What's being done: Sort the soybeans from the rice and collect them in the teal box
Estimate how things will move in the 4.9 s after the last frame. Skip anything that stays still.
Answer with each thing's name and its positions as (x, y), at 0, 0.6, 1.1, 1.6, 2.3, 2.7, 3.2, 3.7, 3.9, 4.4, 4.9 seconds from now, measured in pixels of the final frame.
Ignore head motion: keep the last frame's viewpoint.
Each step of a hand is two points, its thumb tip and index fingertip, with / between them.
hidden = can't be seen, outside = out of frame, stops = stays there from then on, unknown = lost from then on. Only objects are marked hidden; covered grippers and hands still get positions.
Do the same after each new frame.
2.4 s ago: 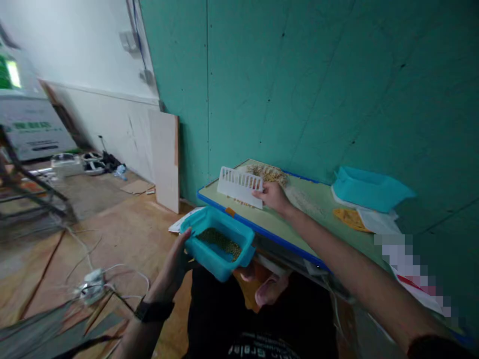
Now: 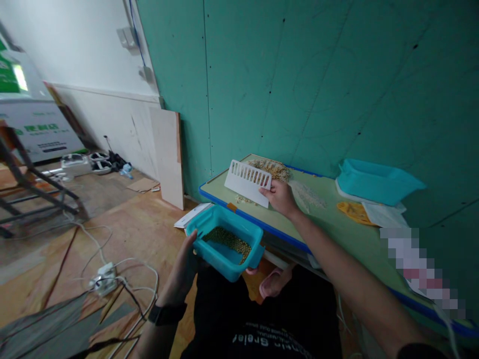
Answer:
teal plastic box with beans: (225, 241) (231, 245) (233, 245) (234, 246) (238, 247) (238, 247) (238, 247) (234, 245) stops
white slotted plastic divider: (248, 183) (244, 185) (244, 188) (243, 191) (242, 192) (247, 185) (252, 186) (246, 188) (244, 187) (242, 188) (240, 189)
right hand: (258, 190)/(259, 189) (256, 193)/(257, 191) (257, 196)/(257, 193) (258, 198)/(256, 194) (254, 199)/(254, 195) (258, 194)/(260, 193) (260, 194)/(262, 192) (256, 196)/(257, 193) (254, 195)/(255, 192) stops

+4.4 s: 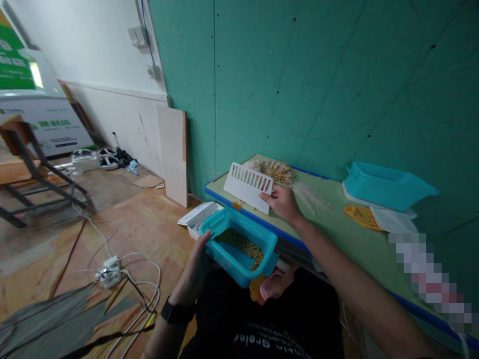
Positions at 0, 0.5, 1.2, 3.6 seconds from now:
white slotted plastic divider: (248, 187) (246, 189) (244, 191) (257, 202)
right hand: (257, 195)/(259, 193) (257, 196)/(257, 194) (256, 198)/(255, 196) (275, 222)/(264, 210)

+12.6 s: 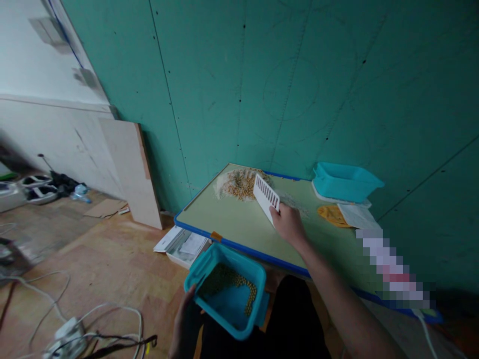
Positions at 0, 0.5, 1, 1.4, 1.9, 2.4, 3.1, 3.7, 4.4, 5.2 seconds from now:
teal plastic box with beans: (227, 289) (226, 289) (223, 286) (216, 283) (214, 282) (213, 282) (217, 283) (218, 284) stops
white slotted plastic divider: (266, 198) (262, 196) (244, 182) (243, 187) (241, 188) (240, 190) (241, 190) (238, 194) (237, 194) (234, 200)
left hand: (196, 284)/(202, 282) (193, 284)/(201, 281) (190, 280)/(198, 277) (182, 285)/(186, 278) (180, 282)/(188, 276) (181, 281)/(187, 276) (185, 278)/(194, 272) (186, 279)/(196, 272) (186, 279)/(196, 273) (187, 278)/(200, 275)
right hand: (273, 208)/(273, 214) (270, 202)/(271, 207) (254, 188)/(255, 192) (254, 191)/(258, 196) (252, 192)/(254, 195) (250, 194)/(251, 194) (251, 194)/(252, 195) (248, 196)/(249, 196) (245, 197)/(249, 198) (244, 204)/(245, 202)

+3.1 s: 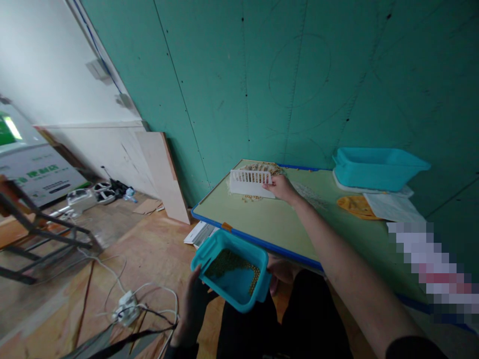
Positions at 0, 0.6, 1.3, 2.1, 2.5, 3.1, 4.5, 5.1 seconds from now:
teal plastic box with beans: (231, 270) (231, 270) (232, 270) (234, 270) (235, 270) (236, 267) (244, 269) (241, 266)
white slotted plastic divider: (251, 183) (249, 187) (248, 187) (244, 193) (243, 195) (245, 195) (291, 227) (263, 207)
left hand: (202, 263)/(212, 259) (202, 263)/(212, 259) (202, 263)/(212, 259) (203, 262)/(215, 261) (202, 262)/(214, 259) (202, 261)/(215, 258) (211, 257)/(222, 253) (208, 253)/(219, 251)
right hand: (262, 187)/(263, 188) (259, 189)/(259, 189) (255, 190)/(260, 190) (254, 197)/(255, 195) (253, 200)/(254, 198) (256, 203)/(257, 201) (309, 241)/(305, 247) (277, 219)/(279, 226)

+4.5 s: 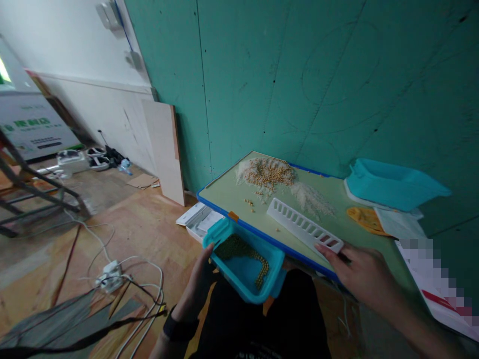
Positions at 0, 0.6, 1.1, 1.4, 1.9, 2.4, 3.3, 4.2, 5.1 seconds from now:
teal plastic box with beans: (244, 260) (241, 257) (232, 249) (237, 254) (238, 260) (238, 260) (238, 259) (238, 255) (239, 259)
white slotted plastic divider: (304, 228) (277, 203) (264, 221) (278, 209) (275, 191) (271, 193) (267, 197) (266, 224) (281, 191)
left hand: (213, 244)/(223, 241) (211, 239)/(220, 238) (202, 233)/(213, 229) (205, 235)/(215, 235) (207, 241)/(218, 242) stops
right hand: (324, 246)/(315, 251) (291, 218)/(290, 224) (283, 230)/(274, 229) (294, 220)/(288, 220) (289, 200)/(287, 202) (286, 201)/(284, 202) (282, 205)/(277, 204) (287, 232)/(277, 231) (296, 198)/(293, 198)

